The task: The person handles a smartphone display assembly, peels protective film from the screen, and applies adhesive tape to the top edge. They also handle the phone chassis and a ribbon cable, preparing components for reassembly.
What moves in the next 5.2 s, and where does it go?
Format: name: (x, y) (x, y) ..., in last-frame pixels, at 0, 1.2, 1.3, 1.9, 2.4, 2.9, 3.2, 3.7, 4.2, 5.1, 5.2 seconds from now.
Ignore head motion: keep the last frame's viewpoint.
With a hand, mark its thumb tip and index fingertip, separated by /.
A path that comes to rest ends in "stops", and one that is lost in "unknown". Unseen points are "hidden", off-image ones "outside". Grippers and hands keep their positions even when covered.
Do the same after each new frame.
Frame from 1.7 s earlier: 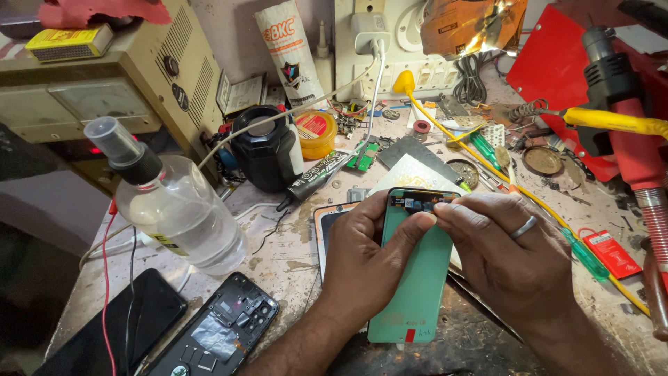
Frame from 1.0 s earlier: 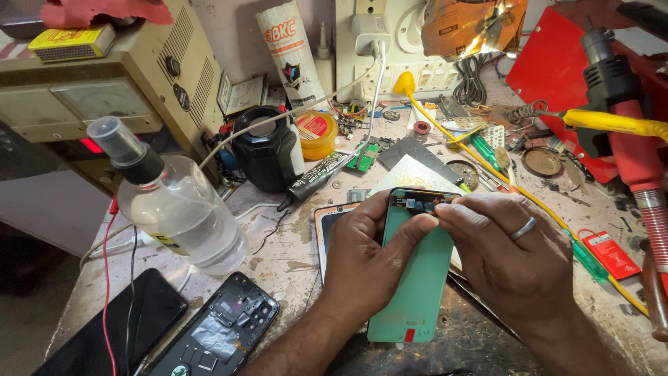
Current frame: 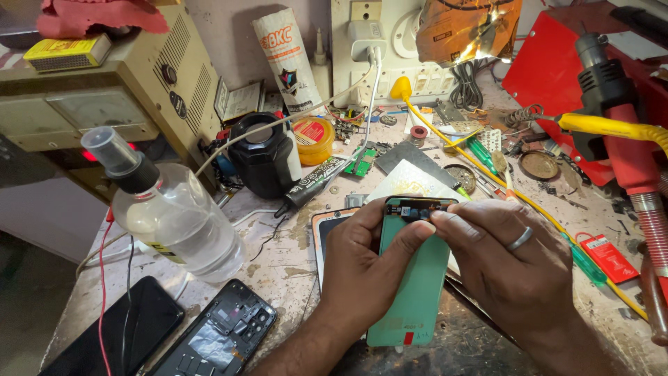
smartphone display with green film: (412, 272) (416, 270) (416, 270) (416, 271) (420, 285) (421, 292) (421, 296) (418, 293) (415, 292) (419, 299) (419, 298)
left hand: (428, 225)/(423, 220) (426, 230)/(428, 212) (425, 230)/(429, 213) (419, 225)/(426, 212) (434, 237)/(440, 227) (430, 234)/(438, 232) (440, 241)/(444, 208) (422, 229)/(430, 207) (415, 223)/(425, 200) (418, 221)/(420, 223) (417, 222)/(422, 224)
right hand: (447, 229)/(441, 215) (450, 240)/(445, 222) (452, 238)/(446, 222) (448, 238)/(444, 225) (455, 224)/(469, 189) (460, 221)/(471, 176) (447, 224)/(460, 183) (451, 222)/(459, 175) (449, 237)/(470, 156) (439, 235)/(452, 166) (442, 235)/(454, 164)

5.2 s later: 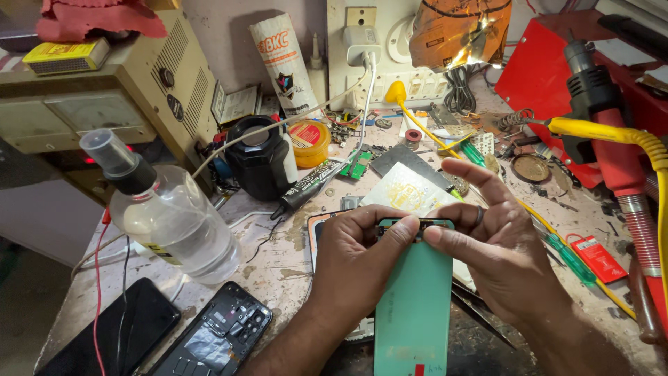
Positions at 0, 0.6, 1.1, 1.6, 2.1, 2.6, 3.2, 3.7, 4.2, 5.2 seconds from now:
smartphone display with green film: (414, 299) (423, 296) (422, 293) (420, 297) (451, 234) (420, 215) (455, 212) (440, 223) (438, 225) (433, 231)
left hand: (412, 224)/(418, 225) (416, 230)/(425, 227) (415, 225)/(424, 221) (412, 225)/(395, 182) (435, 291)/(406, 189) (382, 219)/(347, 165) (359, 195)/(346, 171) (391, 222)/(386, 202) (380, 211)/(378, 195) (389, 218)/(391, 207)
right hand: (436, 237)/(448, 167) (444, 227)/(445, 176) (435, 232)/(451, 169) (446, 226)/(448, 168) (501, 182)/(526, 142) (478, 191)/(471, 190) (500, 228)/(510, 204) (470, 244)/(493, 211) (441, 275)/(473, 199) (433, 280)/(464, 217)

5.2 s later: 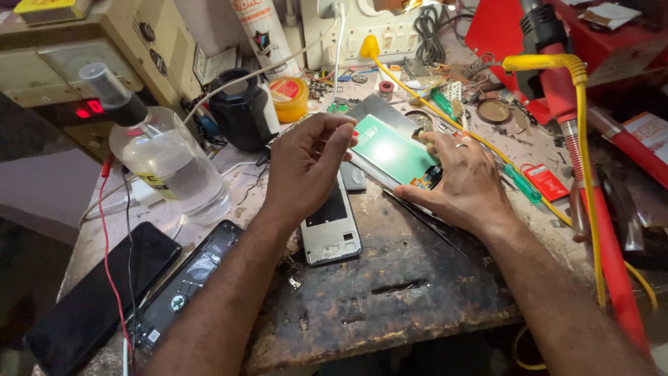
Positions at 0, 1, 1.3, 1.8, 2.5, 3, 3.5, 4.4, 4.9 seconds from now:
smartphone display with green film: (396, 153) (398, 152) (400, 154) (402, 155) (398, 154) (399, 147) (395, 145) (357, 116) (375, 96)
left hand: (349, 129)/(353, 125) (287, 93)/(360, 112) (292, 97)/(367, 116) (286, 98)/(362, 117) (309, 114)/(367, 131) (358, 143)/(349, 133) (362, 139)/(356, 125) (377, 152)/(369, 138) (381, 153)/(386, 128)
right hand: (397, 194)/(422, 138) (406, 201)/(427, 135) (409, 204)/(429, 136) (407, 206)/(425, 138) (409, 205)/(423, 144) (405, 197)/(423, 136) (400, 190)/(426, 118) (408, 155)/(412, 104) (406, 151)/(408, 114)

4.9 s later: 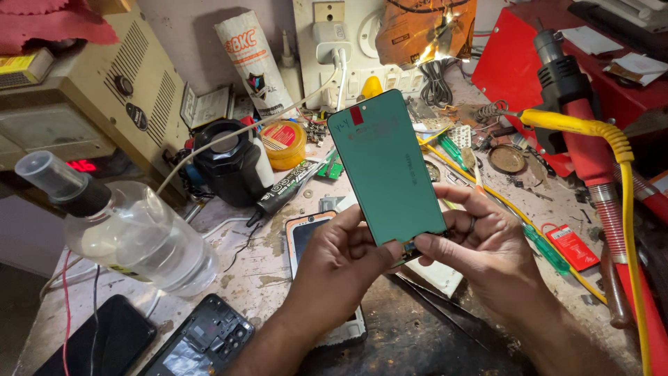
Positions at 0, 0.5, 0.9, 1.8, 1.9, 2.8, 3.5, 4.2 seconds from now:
smartphone display with green film: (388, 175) (399, 182) (412, 176) (403, 180) stops
left hand: (396, 247)/(401, 214) (394, 246)/(403, 216) (402, 249)/(396, 193) (401, 257)/(394, 191) (399, 255)/(397, 196) (389, 241)/(391, 216) (393, 251)/(388, 205) (379, 243)/(385, 196)
right hand: (424, 239)/(425, 192) (420, 249)/(414, 202) (426, 237)/(425, 196) (421, 255)/(415, 192) (416, 257)/(414, 193) (411, 245)/(413, 203) (418, 235)/(411, 199) (422, 237)/(417, 201)

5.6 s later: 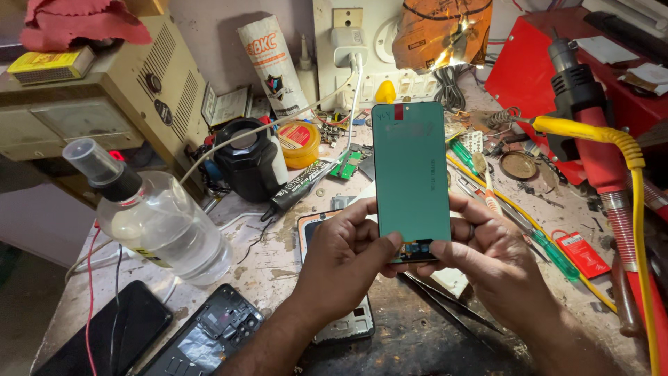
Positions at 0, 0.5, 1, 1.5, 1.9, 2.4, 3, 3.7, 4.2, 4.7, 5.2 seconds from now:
smartphone display with green film: (411, 182) (412, 183) (410, 181) (413, 179) (414, 180) (415, 181) (411, 183) (405, 179) (394, 182) (383, 180) (383, 192)
left hand: (397, 237)/(401, 207) (404, 247)/(404, 227) (406, 240)/(406, 221) (407, 240)/(407, 221) (401, 234)/(407, 206) (406, 242)/(410, 213) (407, 243)/(409, 220) (400, 237)/(402, 212) (415, 251)/(400, 220) (406, 243)/(394, 212) (412, 245)/(396, 226)
right hand: (439, 242)/(423, 197) (432, 241)/(423, 204) (426, 244)/(423, 195) (431, 249)/(427, 193) (440, 240)/(427, 192) (435, 242)/(430, 195) (431, 246)/(426, 200) (443, 243)/(435, 197) (433, 247)/(423, 204) (446, 240)/(423, 211) (430, 242)/(436, 206)

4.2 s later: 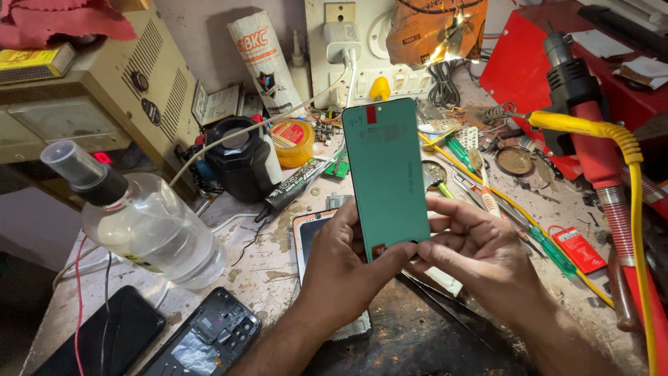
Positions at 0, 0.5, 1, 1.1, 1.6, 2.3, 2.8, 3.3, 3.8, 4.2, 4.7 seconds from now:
smartphone display with green film: (387, 180) (376, 178) (376, 190) (378, 192) (375, 190) (409, 209) (404, 262) (387, 233) (400, 220) (400, 218) (406, 216)
left hand: (409, 250)/(394, 219) (400, 243)/(387, 211) (406, 245)/(390, 225) (404, 246)/(390, 227) (406, 242)/(390, 220) (429, 278)/(428, 230) (385, 230)/(390, 206) (372, 215)/(367, 192) (337, 195)/(334, 182) (345, 197)/(341, 185) (326, 190)/(329, 182)
right hand: (428, 246)/(417, 202) (441, 238)/(417, 209) (425, 241)/(430, 204) (425, 242)/(430, 206) (425, 241)/(440, 216) (444, 222)/(437, 197) (424, 226)/(433, 197) (375, 273)/(396, 211) (395, 255)/(412, 217) (394, 264)/(414, 212) (405, 252)/(422, 204)

